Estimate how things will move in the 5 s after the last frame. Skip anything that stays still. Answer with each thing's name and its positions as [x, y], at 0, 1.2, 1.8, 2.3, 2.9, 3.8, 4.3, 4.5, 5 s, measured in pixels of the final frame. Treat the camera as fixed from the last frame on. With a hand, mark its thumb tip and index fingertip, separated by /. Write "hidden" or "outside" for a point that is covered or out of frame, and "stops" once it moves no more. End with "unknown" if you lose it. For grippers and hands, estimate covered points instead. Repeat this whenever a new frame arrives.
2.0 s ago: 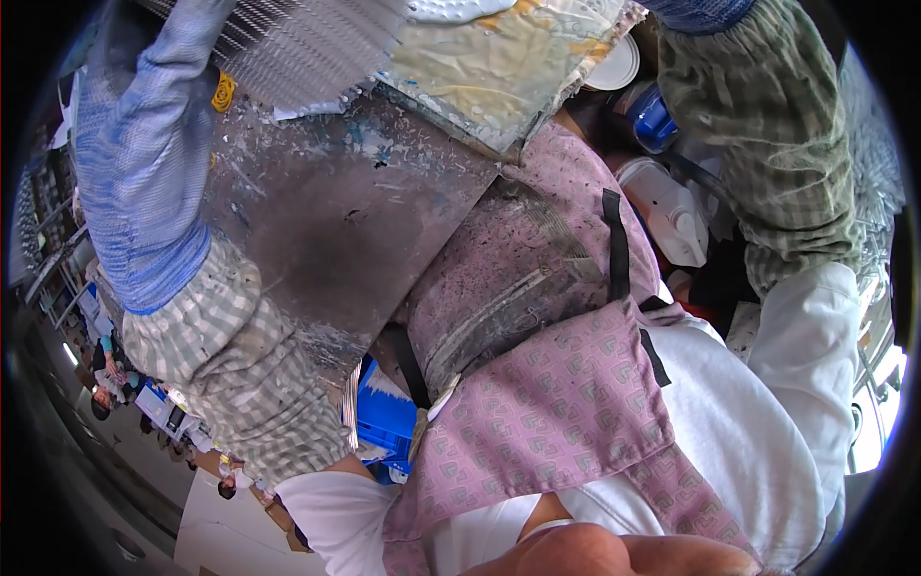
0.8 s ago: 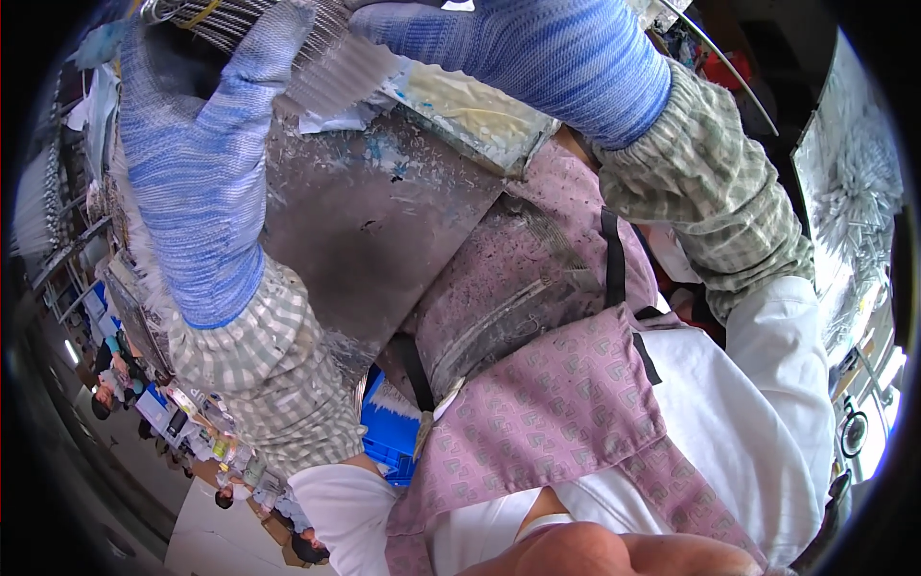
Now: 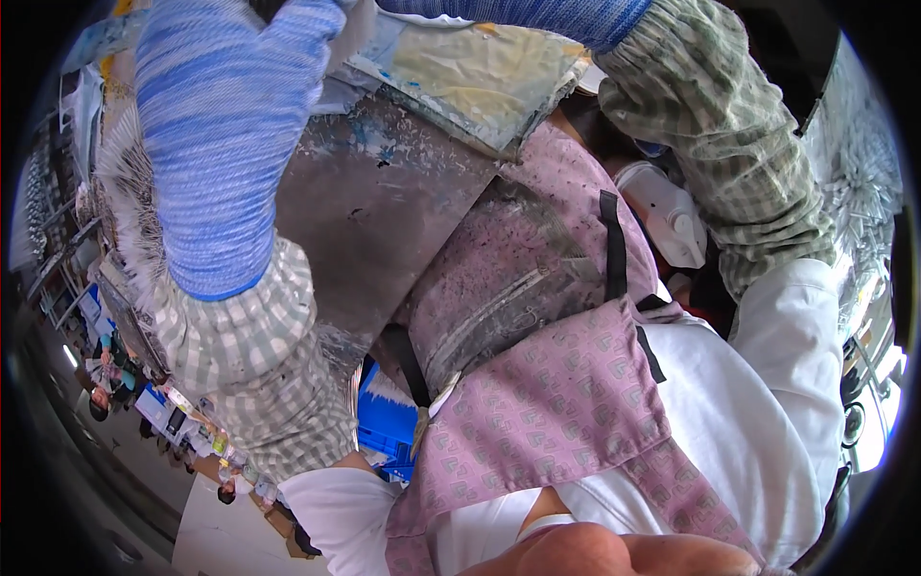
rubber-banded bundle of thin white wire brushes: [350, 29] [346, 24] [314, 43] [325, 63] hidden hidden [255, 92] [319, 192] [371, 211]
right hand: outside outside outside [367, 5]/outside outside outside outside outside [277, 167]/[261, 147]

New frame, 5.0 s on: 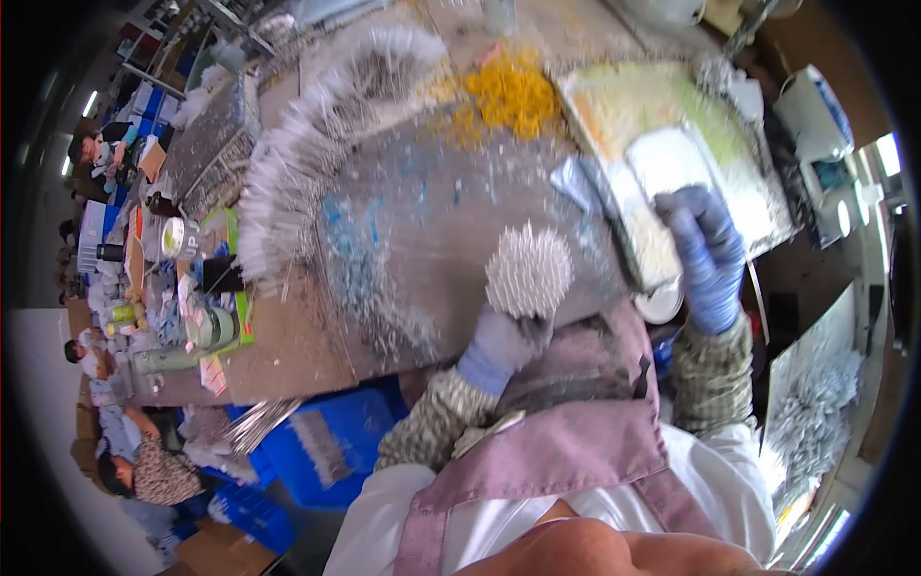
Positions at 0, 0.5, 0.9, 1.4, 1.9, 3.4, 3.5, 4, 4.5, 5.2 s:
rubber-banded bundle of thin white wire brushes: [528, 274] [312, 155] [295, 86] [287, 88] [294, 72] [375, 20] stops
left hand: [498, 278]/[531, 270] [306, 129]/[295, 124] [292, 55]/[280, 49] [289, 55]/[274, 52] [304, 49]/[250, 56] [262, 161]/[244, 150] [276, 154]/[261, 149] [280, 159]/[282, 157] [279, 162]/[277, 154] [273, 235]/[274, 216]
right hand: [669, 215]/[660, 203] [328, 71]/[278, 15] [322, 25]/[335, 15] [322, 28]/[337, 18] [322, 18]/[328, 13] [396, 255]/[390, 243] [395, 257]/[388, 245] [398, 259]/[393, 250] [396, 256]/[392, 249] [380, 236]/[375, 234]

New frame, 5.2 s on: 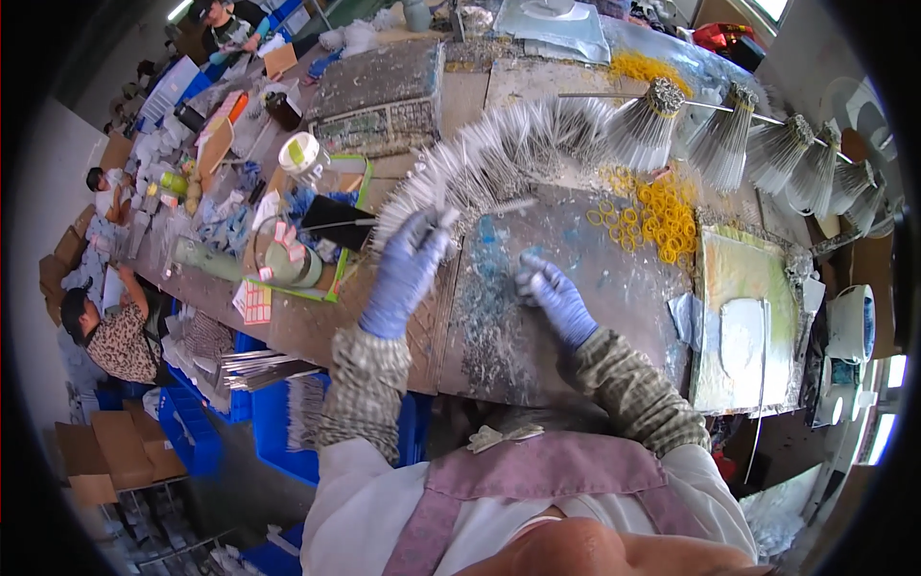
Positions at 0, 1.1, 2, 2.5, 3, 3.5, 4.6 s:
curved pile of thin white wire brushes: [497, 151] [497, 151] [497, 151] [498, 156] [493, 167] [485, 166] [485, 166]
left hand: [444, 228]/[448, 210] [408, 325]/[411, 312] [406, 300]/[401, 284] [397, 277]/[371, 245] [434, 291]/[416, 270] [390, 246]/[394, 225] [441, 184]/[437, 161]
right hand: [527, 279]/[516, 272] [433, 290]/[433, 278] [441, 269]/[449, 248] [420, 281]/[414, 223] [483, 272]/[457, 236] [483, 302]/[472, 276] [481, 305]/[469, 285]

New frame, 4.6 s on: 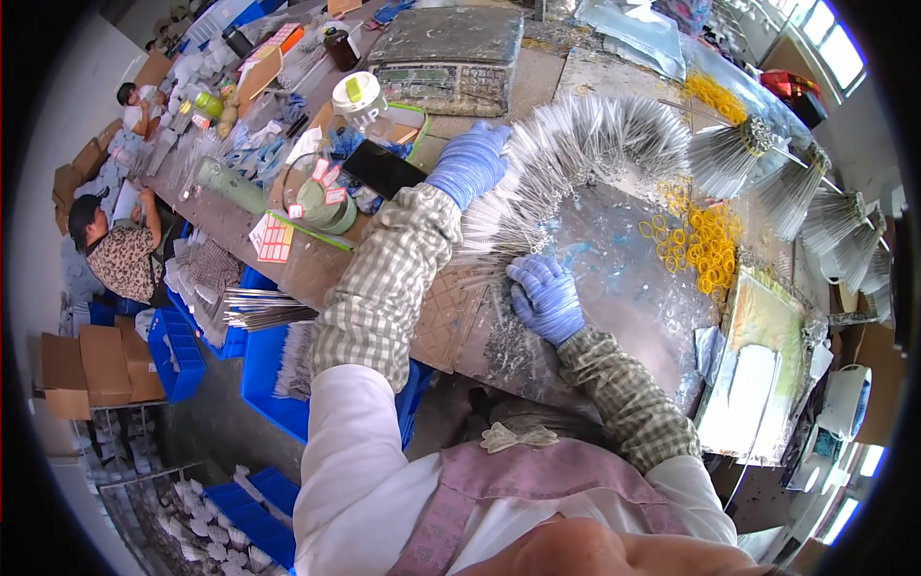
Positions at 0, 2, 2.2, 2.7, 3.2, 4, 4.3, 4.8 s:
single thin wire brush: hidden hidden hidden hidden [615, 200] [627, 199] [616, 241] [581, 253]
left hand: [503, 157]/[503, 133] [437, 268]/[439, 256] [473, 275]/[472, 263] [442, 189]/[443, 173] [440, 153]/[444, 142] [458, 252]/[456, 235] [517, 171]/[514, 158] [456, 189]/[462, 164]
right hand: [518, 291]/[511, 268] [531, 231]/[529, 203] [514, 302]/[513, 270] [532, 292]/[538, 263] [544, 274]/[564, 248] [594, 235]/[619, 214] [595, 281]/[609, 261] [597, 280]/[602, 263]

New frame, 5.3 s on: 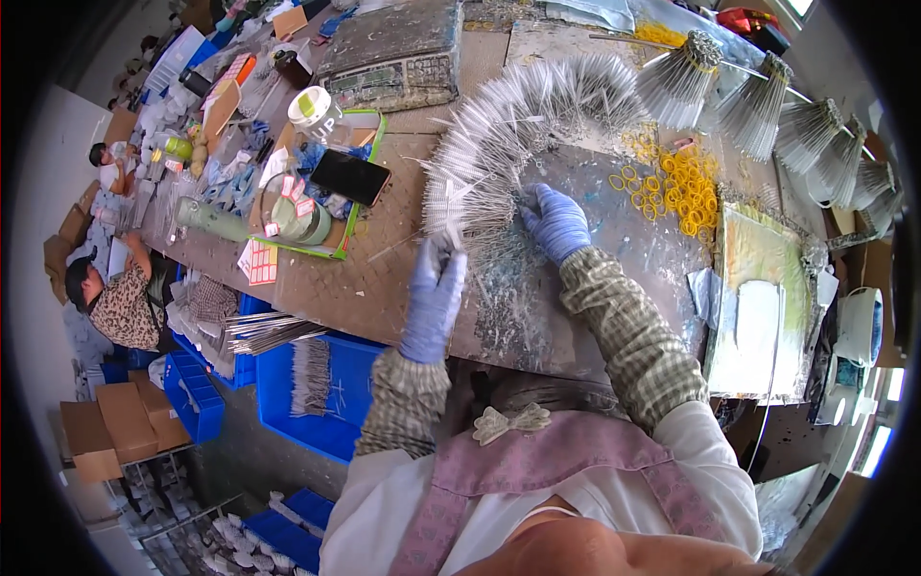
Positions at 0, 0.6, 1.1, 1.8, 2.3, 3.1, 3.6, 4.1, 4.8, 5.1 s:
single thin wire brush: [514, 200] [488, 270] hidden hidden hidden hidden hidden hidden hidden hidden
left hand: [461, 257]/[460, 243] [489, 292]/[483, 271] [463, 289]/[454, 263] [382, 257]/[376, 242] [462, 267]/[451, 244] [464, 297]/[448, 279] [442, 273]/[438, 252] [402, 143]/[390, 136] [482, 313]/[483, 236] [466, 264]/[476, 186]
right hand: [525, 209]/[530, 192] [516, 280]/[515, 274] [476, 259]/[468, 229] [500, 220]/[489, 198] [469, 200]/[454, 178] [483, 282]/[472, 269] [510, 253]/[495, 233] [504, 318]/[486, 291] [506, 303]/[508, 253] [491, 287]/[512, 233]

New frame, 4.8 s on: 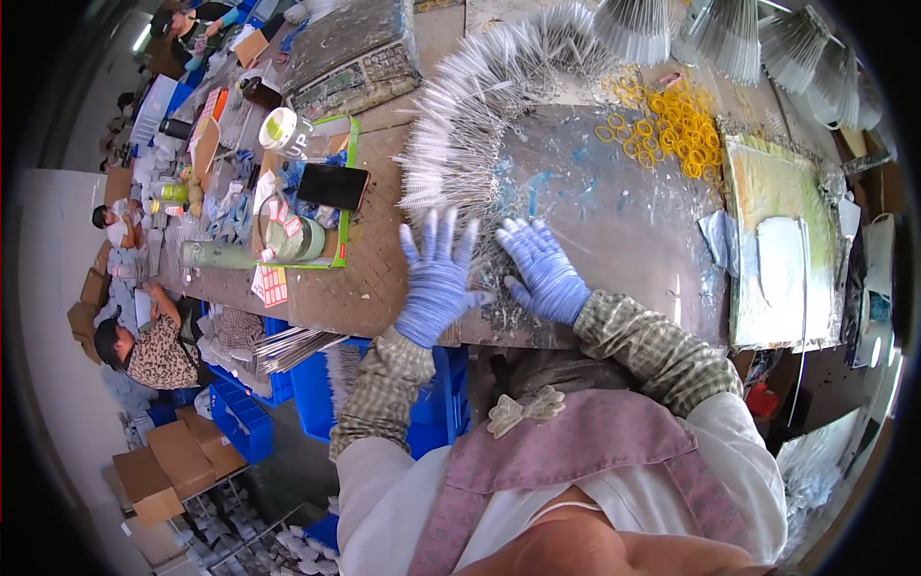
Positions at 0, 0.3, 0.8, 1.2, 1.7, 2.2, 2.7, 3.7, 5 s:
unbound bunch of thin wire brushes: hidden hidden hidden [467, 221] [467, 235] [468, 243] [460, 249] [463, 291] [661, 279]
left hand: [489, 296]/[472, 219] [464, 250]/[455, 171] [456, 214]/[457, 187] [452, 225]/[455, 202] [451, 240]/[452, 213] [457, 268]/[459, 218] [450, 278]/[455, 221] [449, 285]/[460, 259] [679, 293]/[682, 237]
right hand: [510, 282]/[502, 231] [491, 269]/[500, 211] [458, 176]/[453, 139] [455, 184]/[455, 134] [462, 196]/[452, 144] [457, 202]/[452, 139] [460, 211]/[451, 140] [517, 243]/[500, 214] [606, 303]/[632, 245]

